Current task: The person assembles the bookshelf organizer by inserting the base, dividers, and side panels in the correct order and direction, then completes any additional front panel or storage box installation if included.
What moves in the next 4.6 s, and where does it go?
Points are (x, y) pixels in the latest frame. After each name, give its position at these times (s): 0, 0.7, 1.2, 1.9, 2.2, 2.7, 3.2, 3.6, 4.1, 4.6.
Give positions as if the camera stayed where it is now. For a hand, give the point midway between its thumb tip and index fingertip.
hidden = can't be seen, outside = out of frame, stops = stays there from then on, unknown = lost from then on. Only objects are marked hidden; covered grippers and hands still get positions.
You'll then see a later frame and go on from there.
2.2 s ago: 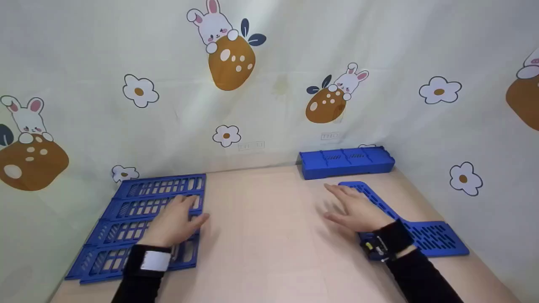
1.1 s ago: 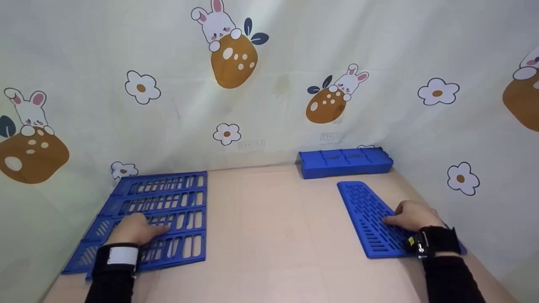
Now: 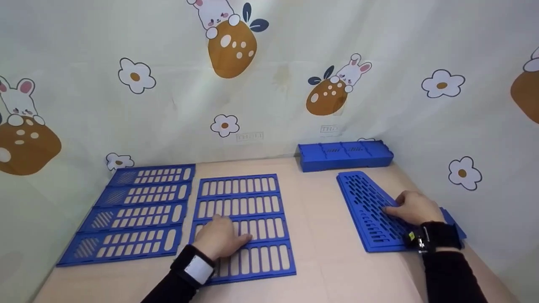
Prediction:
blue slotted base panel: (242, 223) (248, 227) (264, 239) (265, 244) (265, 245) (265, 244) (264, 244) (264, 245) (268, 247) (268, 247)
blue L-shaped perforated divider: (382, 215) (356, 182) (331, 164) (327, 164) (327, 165) (326, 164) (315, 168) (315, 165) (254, 171) (249, 169)
left hand: (236, 239) (241, 239) (258, 257) (260, 260) stops
right hand: (388, 211) (364, 185) (344, 173) (341, 170) (339, 171) (340, 174) (331, 177) (361, 174) (308, 184) (306, 188)

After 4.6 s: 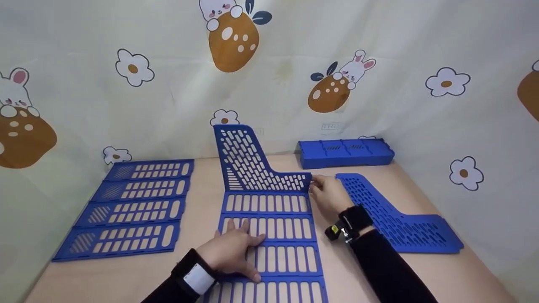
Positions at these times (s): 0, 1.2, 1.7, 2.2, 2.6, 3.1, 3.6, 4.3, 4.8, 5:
blue L-shaped perforated divider: (385, 221) (374, 221) (371, 214) (356, 184) (340, 172) (335, 175) (324, 176) (302, 179) (278, 181) (264, 182)
right hand: (306, 185) (369, 210) (366, 202) (361, 169) (349, 165) (343, 167) (334, 181) (346, 194) (323, 196) (313, 196)

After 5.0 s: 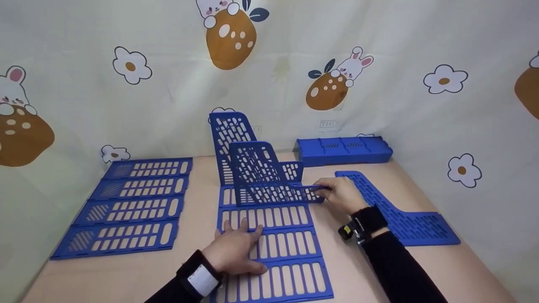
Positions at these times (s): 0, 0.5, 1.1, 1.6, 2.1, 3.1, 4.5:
blue slotted base panel: (267, 236) (267, 235) (267, 235) (263, 222) stops
blue L-shaped perforated divider: (261, 179) (249, 180) (240, 180) (233, 164) stops
blue L-shaped perforated divider: (391, 218) (391, 218) (391, 218) (379, 216) (378, 215) (349, 180) (310, 186)
left hand: (262, 249) (262, 251) (263, 250) (259, 237) (257, 265) (258, 268) (254, 265)
right hand: (310, 194) (297, 195) (297, 190) (378, 208) (383, 214) (359, 183) (352, 199)

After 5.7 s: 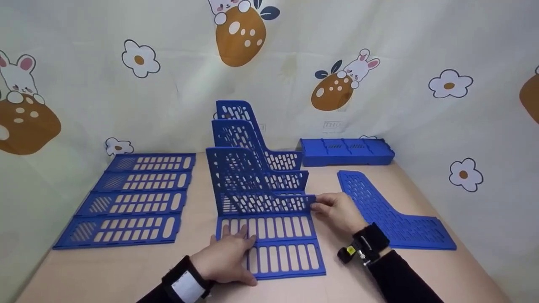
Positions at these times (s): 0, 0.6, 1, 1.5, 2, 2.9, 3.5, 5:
blue slotted base panel: (266, 220) (264, 205) (264, 206) (264, 206) (264, 206) (264, 206) (264, 206) (263, 202)
blue L-shaped perforated divider: (246, 187) (248, 168) stops
blue L-shaped perforated divider: (381, 216) (378, 216) (379, 215) (369, 195) (344, 186) (290, 195) (260, 199) (244, 193)
blue L-shaped perforated divider: hidden hidden hidden (384, 226) (384, 226) (384, 226) (384, 226) (378, 217)
left hand: (255, 261) (251, 249) (240, 249) (234, 245) (230, 245) (216, 241) (216, 240) (221, 236)
right hand: (308, 207) (384, 217) (387, 213) (372, 190) (349, 192) unknown

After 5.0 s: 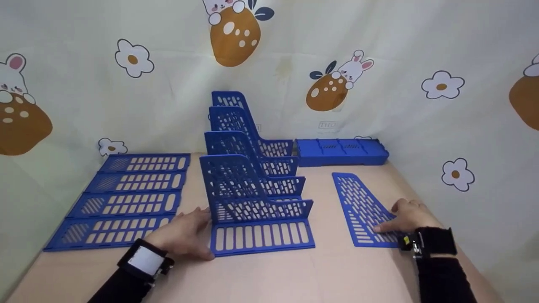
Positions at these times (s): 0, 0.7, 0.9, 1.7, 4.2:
blue slotted base panel: (258, 202) (258, 204) (258, 204) (258, 203) (281, 212)
blue L-shaped perforated divider: (233, 104) (233, 104) (233, 104) (233, 104) (234, 114)
blue L-shaped perforated divider: (234, 147) (234, 147) (234, 147) (234, 147) (232, 161)
blue L-shaped perforated divider: (371, 216) (351, 195) (348, 199) (290, 217) (254, 248)
right hand: (381, 222) (355, 206) (351, 212) (303, 235) (333, 211)

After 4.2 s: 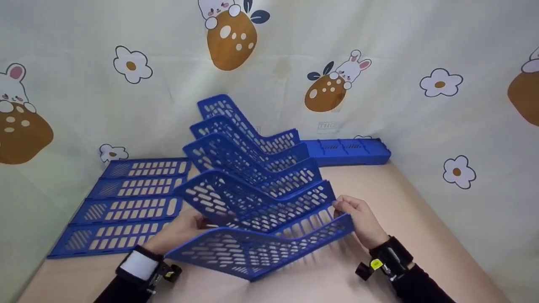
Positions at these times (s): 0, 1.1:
blue slotted base panel: (282, 214) (377, 196)
blue back panel with striped vents: (128, 203) (156, 211)
blue L-shaped perforated divider: (232, 118) (303, 150)
blue L-shaped perforated divider: (231, 137) (310, 175)
blue L-shaped perforated divider: (232, 164) (321, 201)
blue L-shaped perforated divider: (237, 203) (334, 229)
blue L-shaped perforated divider: (253, 252) (351, 268)
right hand: (334, 211) (401, 189)

